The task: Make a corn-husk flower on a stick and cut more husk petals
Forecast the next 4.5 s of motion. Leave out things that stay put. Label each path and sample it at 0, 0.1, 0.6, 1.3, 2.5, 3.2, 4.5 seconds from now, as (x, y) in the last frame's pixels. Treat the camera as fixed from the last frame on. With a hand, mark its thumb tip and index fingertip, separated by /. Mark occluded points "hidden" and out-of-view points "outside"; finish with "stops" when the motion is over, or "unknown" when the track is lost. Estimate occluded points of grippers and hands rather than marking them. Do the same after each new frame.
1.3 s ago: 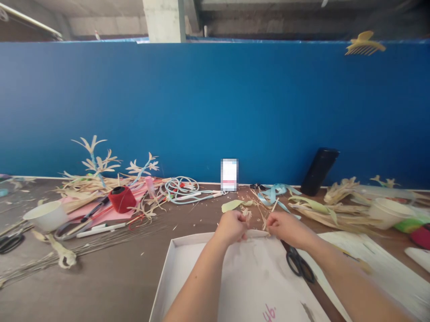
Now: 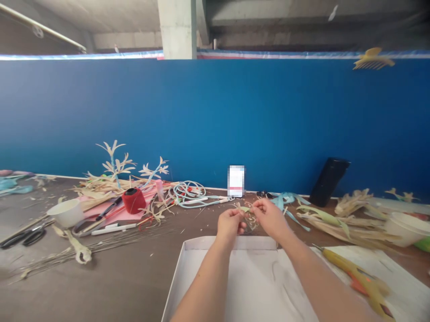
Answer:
left hand: (246, 212)/(245, 214) (244, 209)/(243, 212) (244, 210)/(244, 214) (247, 210)/(246, 214) (251, 215)/(251, 212) (254, 216)/(254, 214) (254, 216)/(253, 217)

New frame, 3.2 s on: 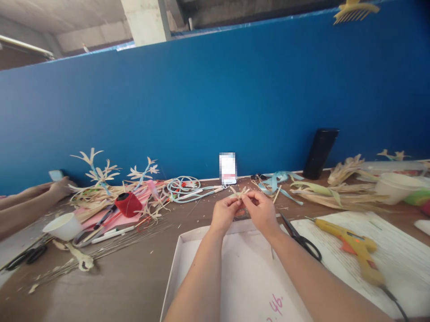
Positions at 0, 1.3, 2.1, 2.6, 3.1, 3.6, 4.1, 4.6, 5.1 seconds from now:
yellow hot glue gun: (355, 243) (355, 243) (355, 243) (354, 235) (354, 227) (307, 202) (290, 208) (281, 214) (280, 214)
right hand: (244, 195)/(243, 198) (245, 194)/(243, 197) (274, 205)/(273, 205) unknown

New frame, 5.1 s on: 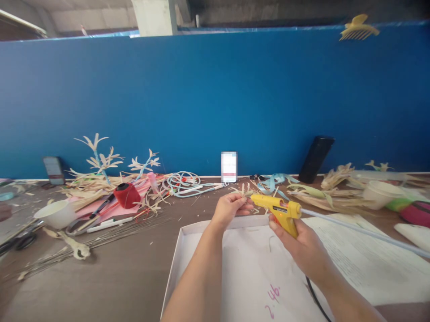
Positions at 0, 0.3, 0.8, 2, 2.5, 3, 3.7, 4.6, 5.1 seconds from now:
yellow hot glue gun: (282, 210) (282, 211) (283, 210) (283, 210) (285, 210) (282, 210) (283, 210) (288, 211) (336, 228)
right hand: (272, 222)/(271, 216) (273, 222)/(270, 216) (273, 221)/(272, 218) (274, 221)/(272, 218) (275, 219)/(273, 217) (274, 219)/(271, 217) (274, 221)/(272, 217) (276, 221)/(276, 221) (328, 230)/(326, 229)

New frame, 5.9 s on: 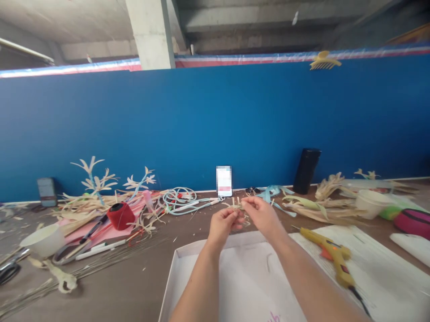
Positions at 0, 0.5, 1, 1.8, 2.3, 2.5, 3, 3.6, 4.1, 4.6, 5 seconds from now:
right hand: (244, 201)/(242, 201) (242, 212)/(240, 211) (246, 212)/(244, 217) (245, 211)/(243, 218) (245, 211)/(244, 218) (245, 211)/(244, 219) (245, 211)/(243, 218) (248, 208)/(248, 206) (244, 207)/(246, 216) stops

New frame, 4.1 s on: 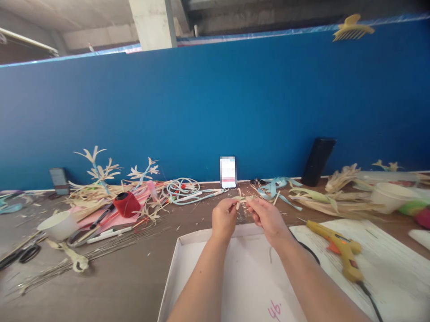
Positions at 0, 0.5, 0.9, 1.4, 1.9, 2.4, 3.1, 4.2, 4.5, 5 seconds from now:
small corn-husk flower in progress: (241, 199) (241, 200) (240, 199) (238, 199) (241, 200) (241, 199) (240, 198) (236, 200) (236, 200) (229, 199)
left hand: (237, 205)/(242, 203) (240, 203)/(241, 202) (240, 202)/(240, 201) (241, 202)/(241, 201) (244, 203)/(243, 196) (242, 203)/(247, 199) (241, 202)/(242, 199) (236, 203)/(238, 202) (236, 203)/(238, 203) (230, 200)/(233, 198)
right hand: (248, 198)/(249, 207) (247, 201)/(251, 208) (247, 199)/(249, 206) (242, 207)/(239, 200) (245, 204)/(241, 204) (245, 204)/(243, 203) (243, 204)/(240, 204) (279, 242)/(273, 246) (280, 245)/(276, 251) (243, 201)/(243, 200)

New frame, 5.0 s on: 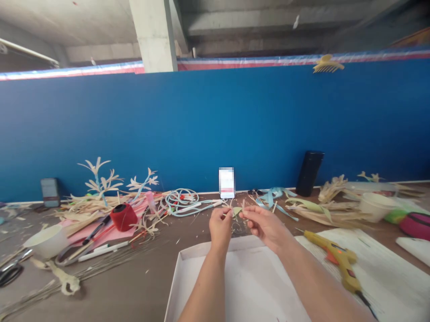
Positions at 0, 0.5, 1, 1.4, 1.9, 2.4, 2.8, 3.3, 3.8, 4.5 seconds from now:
small corn-husk flower in progress: (230, 209) (232, 208) (235, 210) (237, 209) (242, 209) (243, 209) stops
left hand: (231, 210)/(233, 209) (234, 212)/(236, 212) (239, 212)/(238, 211) (241, 212)/(240, 210) (247, 214)/(244, 214) (246, 214)/(243, 214) (249, 216)/(245, 216) (247, 215)/(242, 216) (251, 222)/(244, 223) (247, 217)/(242, 217)
right hand: (244, 212)/(244, 211) (245, 216)/(245, 212) (249, 212)/(247, 211) (249, 212)/(246, 211) (249, 211)/(247, 208) (248, 211)/(246, 208) (250, 211)/(247, 209) (253, 210)/(249, 207) (251, 219)/(248, 216) (254, 213)/(253, 214)

